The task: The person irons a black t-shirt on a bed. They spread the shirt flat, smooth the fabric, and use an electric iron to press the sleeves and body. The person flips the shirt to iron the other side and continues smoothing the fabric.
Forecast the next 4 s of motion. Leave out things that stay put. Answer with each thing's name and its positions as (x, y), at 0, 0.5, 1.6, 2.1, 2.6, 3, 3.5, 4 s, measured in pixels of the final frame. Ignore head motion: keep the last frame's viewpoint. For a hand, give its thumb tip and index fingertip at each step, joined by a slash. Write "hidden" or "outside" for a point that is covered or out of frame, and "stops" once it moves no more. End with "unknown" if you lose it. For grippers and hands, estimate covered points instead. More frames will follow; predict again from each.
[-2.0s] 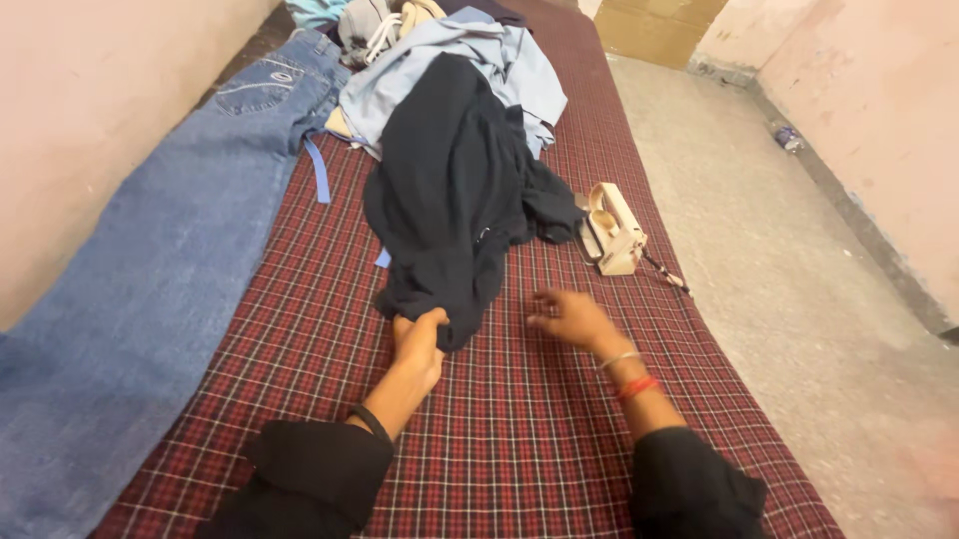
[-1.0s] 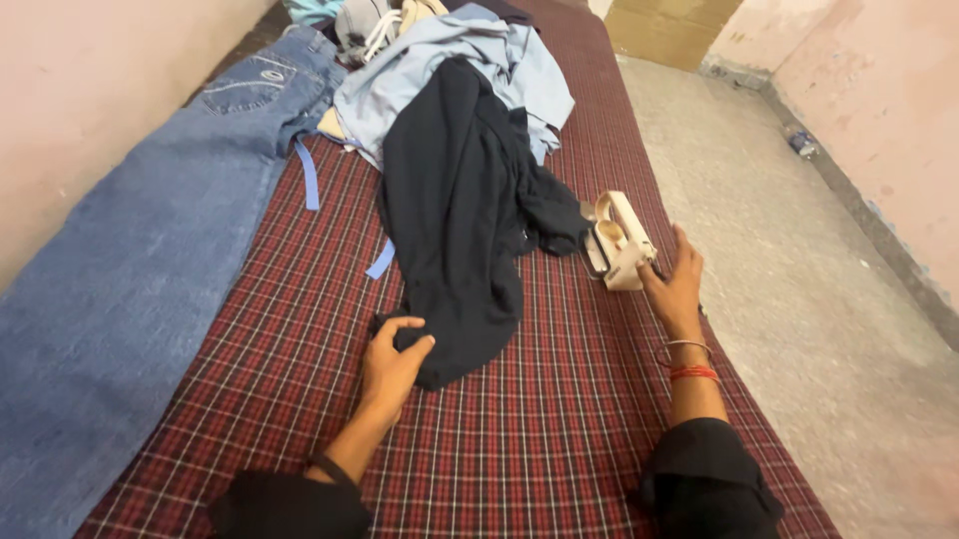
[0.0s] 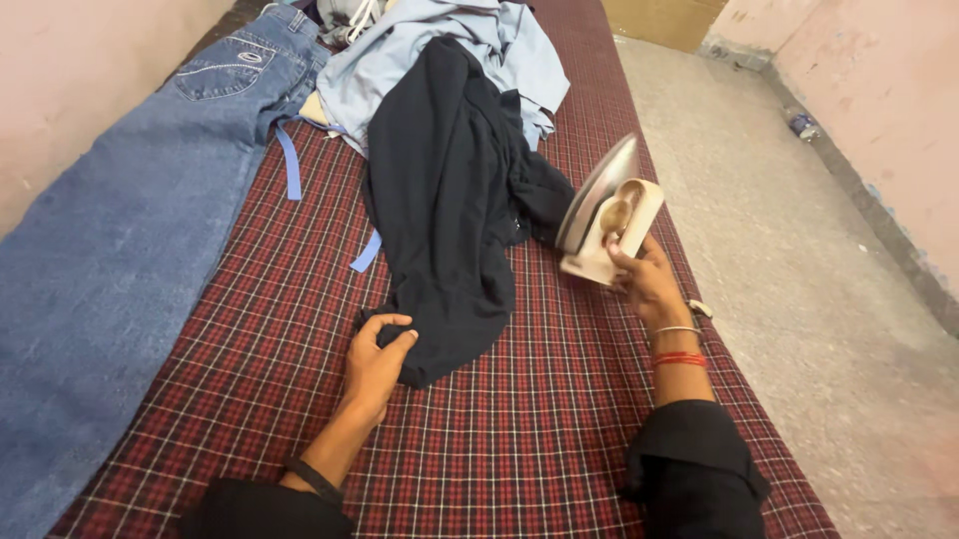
black t-shirt: (447, 202) (444, 204) (446, 192) (437, 187) (443, 183) (463, 181) (471, 290) (455, 335)
cream electric iron: (608, 214) (609, 235) (612, 220) stops
left hand: (414, 334)/(409, 322) (416, 337)/(411, 325) (423, 338)/(413, 299) (429, 327)/(409, 287) (442, 342)/(439, 298) (475, 356)/(482, 346) (408, 286)/(448, 301) (345, 203)/(369, 198)
right hand: (609, 252)/(613, 235) (602, 279)/(611, 259) (582, 310)/(592, 303) (495, 375)/(481, 336) (478, 364)/(472, 340) (490, 363)/(487, 300) (504, 475)/(442, 469) (875, 513)/(756, 483)

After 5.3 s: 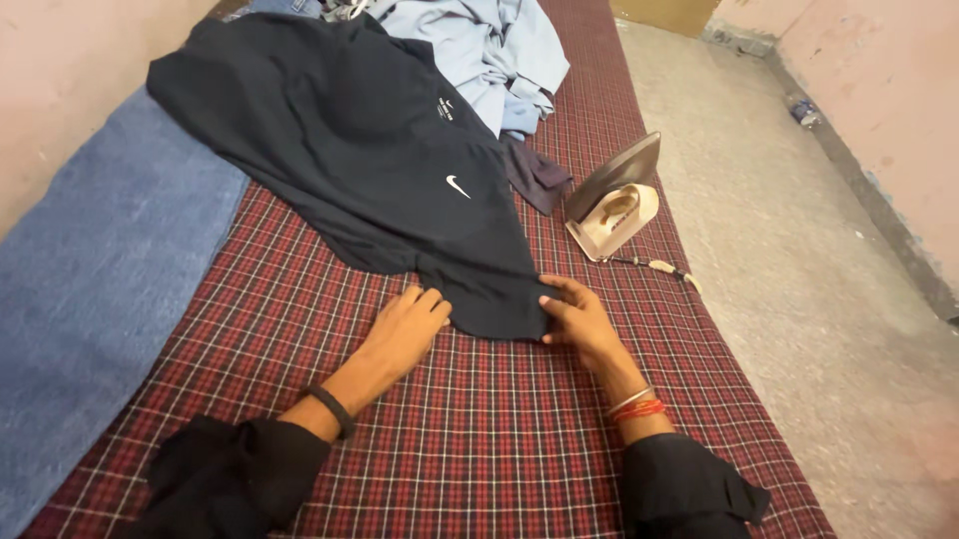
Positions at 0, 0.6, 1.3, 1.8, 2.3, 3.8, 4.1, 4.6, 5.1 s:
cream electric iron: (613, 202) (613, 202) (613, 202) (613, 202) (617, 211) (509, 291) (513, 315) (516, 295) (496, 305)
left hand: (449, 323)/(448, 310) (451, 385)/(452, 350) (445, 379)/(428, 364) (449, 361)/(453, 308) (467, 393)/(470, 338) (403, 310)/(398, 289) stops
right hand: (543, 302)/(540, 281) (541, 327)/(552, 311) (543, 341)/(558, 336) (579, 281)/(597, 257) (591, 270)/(605, 240) (514, 268)/(502, 234) (517, 286)/(498, 249) (521, 269)/(530, 230) (502, 285)/(499, 240)

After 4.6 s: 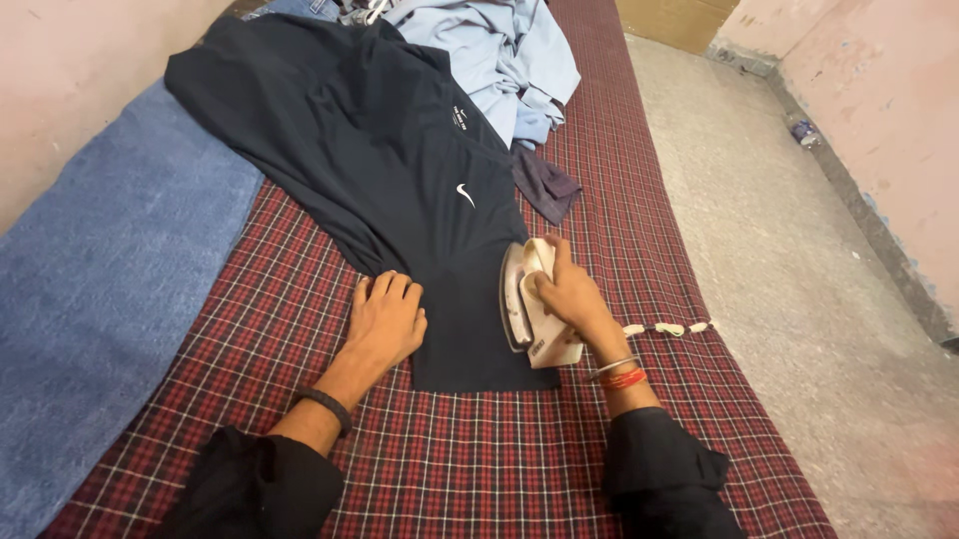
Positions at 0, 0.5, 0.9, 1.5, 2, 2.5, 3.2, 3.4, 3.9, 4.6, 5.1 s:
cream electric iron: (536, 302) (518, 312) (507, 324) (522, 308) (512, 321) (504, 324) (490, 344) (490, 339) (504, 319) (536, 309) (537, 302)
right hand: (540, 277)/(550, 238) (522, 292)/(520, 247) (508, 314)/(499, 265) (525, 284)/(535, 238) (519, 316)/(502, 262) (509, 310)/(505, 251) (506, 325)/(487, 302) (502, 320)/(493, 296) (514, 297)/(525, 278) (535, 286)/(568, 270) (542, 326)/(553, 236)

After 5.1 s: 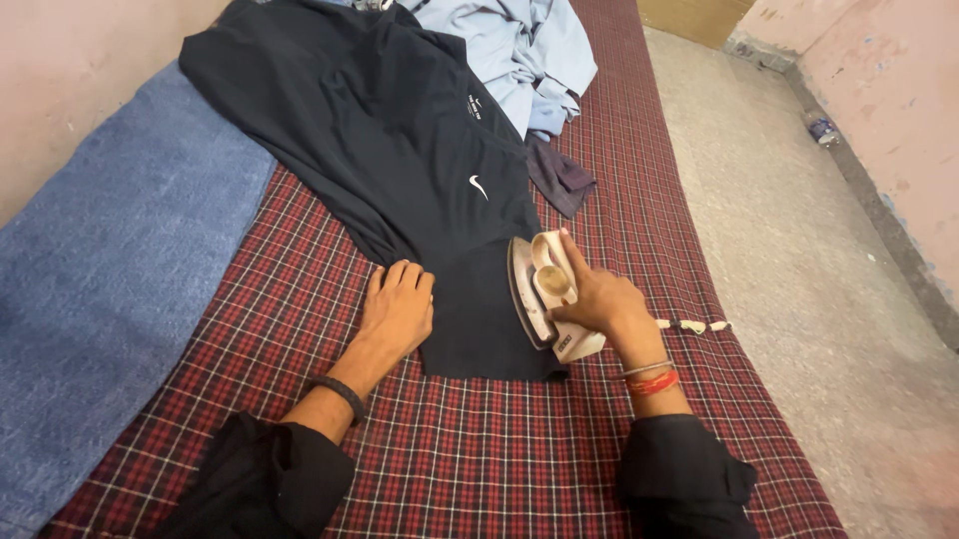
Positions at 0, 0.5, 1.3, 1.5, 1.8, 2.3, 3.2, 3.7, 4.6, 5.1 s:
cream electric iron: (550, 293) (552, 277) (545, 286) (542, 287) (522, 293) (522, 288) (544, 288) (551, 286) stops
right hand: (553, 318)/(566, 227) (546, 295)/(565, 217) (545, 312)/(553, 226) (545, 316)/(548, 228) (537, 325)/(529, 238) (533, 316)/(534, 230) (540, 309)/(555, 225) (542, 302)/(566, 224) stops

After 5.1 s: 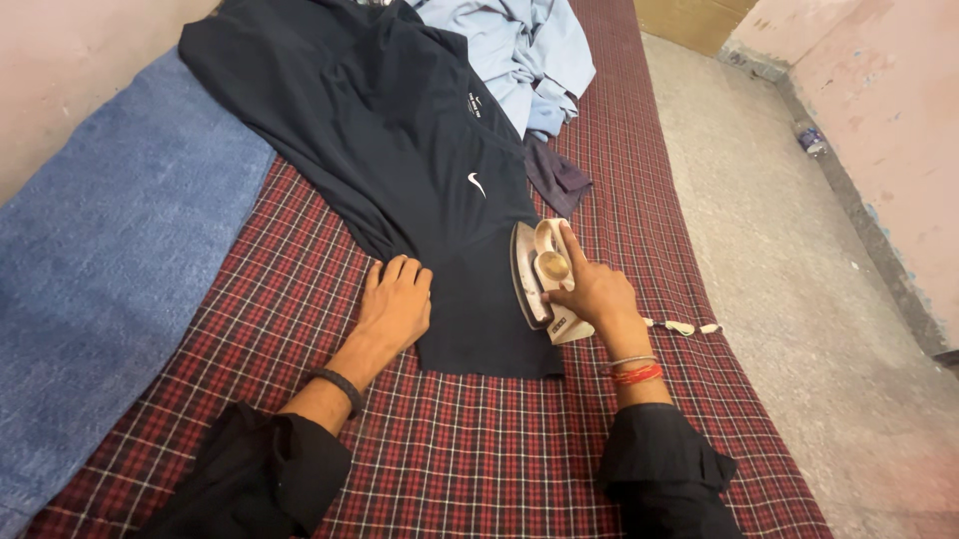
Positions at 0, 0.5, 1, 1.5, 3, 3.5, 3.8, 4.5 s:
cream electric iron: (548, 279) (551, 278) (549, 281) (529, 301) (507, 312) (503, 319) (508, 310) (514, 308)
right hand: (545, 299)/(567, 220) (543, 296)/(569, 219) (554, 297)/(586, 269) (554, 315)/(567, 285) (537, 327)/(540, 291) (537, 328)/(539, 293) (535, 322)/(547, 290) (543, 325)/(546, 287)

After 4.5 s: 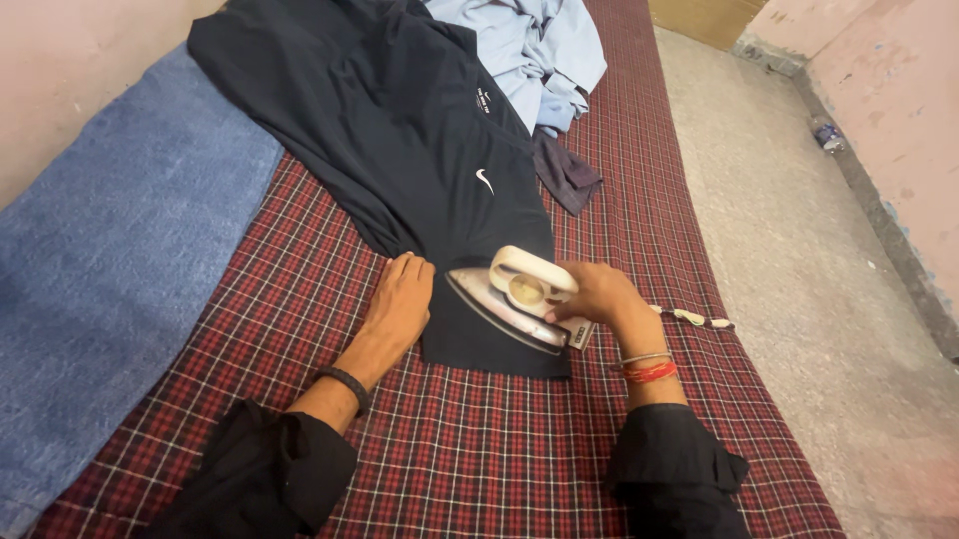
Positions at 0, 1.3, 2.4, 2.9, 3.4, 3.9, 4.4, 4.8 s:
cream electric iron: (520, 301) (542, 311) (526, 311) (560, 284) (615, 269) (669, 226) (687, 236) (661, 222)
right hand: (550, 319)/(553, 280) (574, 325)/(584, 299) (561, 320)/(563, 282) (582, 301)/(601, 277) (631, 280)/(642, 272) (653, 267)/(671, 248) (632, 280)/(664, 250) (619, 276)/(648, 247)

